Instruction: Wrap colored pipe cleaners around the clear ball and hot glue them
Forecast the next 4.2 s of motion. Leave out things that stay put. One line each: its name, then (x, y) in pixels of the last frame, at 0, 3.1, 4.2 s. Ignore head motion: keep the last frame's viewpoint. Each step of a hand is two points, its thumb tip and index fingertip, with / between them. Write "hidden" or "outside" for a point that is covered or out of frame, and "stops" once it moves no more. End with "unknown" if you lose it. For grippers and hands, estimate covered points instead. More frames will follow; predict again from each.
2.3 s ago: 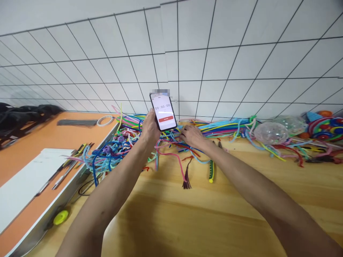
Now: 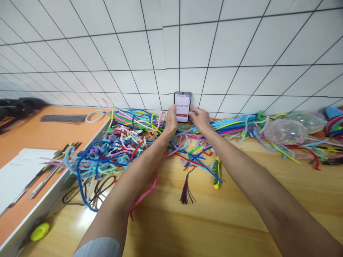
right hand: (190, 112)/(188, 112) outside/(341, 254) outside

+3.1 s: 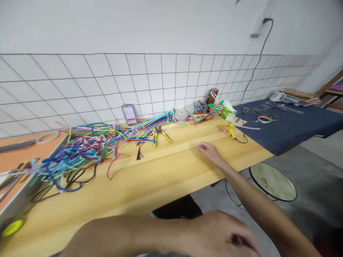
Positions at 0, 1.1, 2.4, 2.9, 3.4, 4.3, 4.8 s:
clear pinkish plastic ball: (181, 114) (181, 114) (181, 114) (182, 114) (182, 109) (163, 146) (161, 149)
right hand: (201, 148)/(199, 148) (228, 133)/(232, 132) (209, 132)/(211, 132) (182, 117)/(185, 109) (179, 114)/(185, 104) (169, 149)/(164, 139) (165, 152)/(164, 144)

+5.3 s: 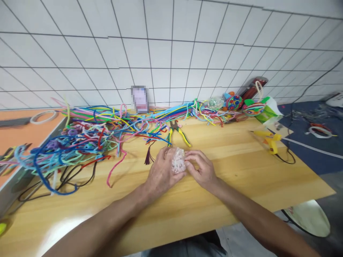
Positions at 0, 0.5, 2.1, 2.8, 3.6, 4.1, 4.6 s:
red-handled needle-nose pliers: hidden hidden hidden hidden (232, 125) (230, 128) (211, 141)

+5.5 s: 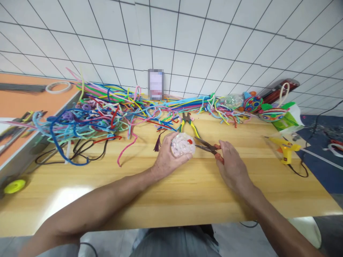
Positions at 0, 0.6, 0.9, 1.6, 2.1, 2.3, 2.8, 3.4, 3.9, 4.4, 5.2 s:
clear pinkish plastic ball: (183, 146) (181, 146) (181, 146) (184, 145) (188, 146) (187, 148) (186, 150) (188, 154) (188, 155) (187, 159) (185, 151)
red-handled needle-nose pliers: (213, 149) (206, 151) (205, 153) (207, 157) (208, 157) (208, 157) (210, 154) (209, 158) (212, 166) (212, 177) (236, 136)
small red pipe cleaner scrap: (190, 141) (189, 142) (188, 142) (193, 141) (199, 144) (197, 143) (193, 140) (192, 142) (195, 149) (196, 157) (216, 139)
left hand: (189, 155)/(179, 133) (188, 154)/(178, 134) (188, 154)/(178, 135) (189, 154)/(183, 133) (190, 159)/(191, 134) (190, 159)/(189, 136) (189, 157)/(185, 137) (191, 155)/(186, 134) (193, 166)/(193, 143) (187, 171)/(195, 148) (187, 155)/(186, 139)
right hand: (217, 155)/(217, 142) (212, 156)/(209, 149) (210, 157)/(210, 157) (203, 165)/(208, 170) (204, 169)/(212, 173) (204, 167)/(209, 172) (214, 160)/(211, 149) (212, 163)/(213, 165) (211, 175)/(218, 182) (217, 191)/(221, 200) unknown

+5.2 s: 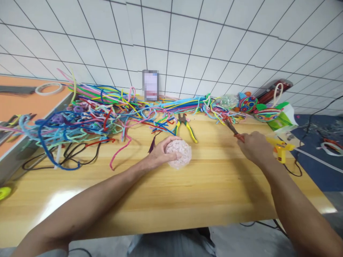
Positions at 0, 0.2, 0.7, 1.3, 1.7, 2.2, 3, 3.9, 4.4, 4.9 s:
clear pinkish plastic ball: (179, 153) (179, 154) (179, 154) (181, 157) (183, 159) (183, 160) (188, 153) (189, 156) (186, 151) (189, 156)
small red pipe cleaner scrap: (212, 140) (215, 137) (224, 130) (227, 130) (227, 131) hidden hidden hidden hidden hidden
left hand: (181, 158)/(181, 141) (182, 158)/(181, 142) (182, 157)/(181, 142) (186, 165)/(186, 146) (189, 168)/(188, 147) (190, 174)/(187, 147) (185, 164)/(180, 139) (189, 173)/(183, 140) stops

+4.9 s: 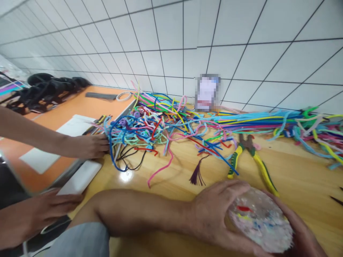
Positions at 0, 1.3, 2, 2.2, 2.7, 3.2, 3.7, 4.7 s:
clear pinkish plastic ball: (259, 220) (254, 213) (274, 217) (271, 216) (262, 228) (262, 226) (265, 226) (259, 214)
left hand: outside/(252, 187) (258, 249)/(252, 193) (245, 203)/(242, 208) (240, 205)/(240, 211) (239, 199)/(241, 199) (235, 197)/(236, 201) (237, 201)/(238, 207) (262, 247)/(246, 181)
right hand: (255, 243)/(270, 201) (253, 236)/(271, 190) (257, 229)/(315, 218) (251, 234)/(308, 216) (247, 245)/(281, 229) (248, 243)/(284, 219) (248, 238)/(285, 212) (278, 247)/(267, 191)

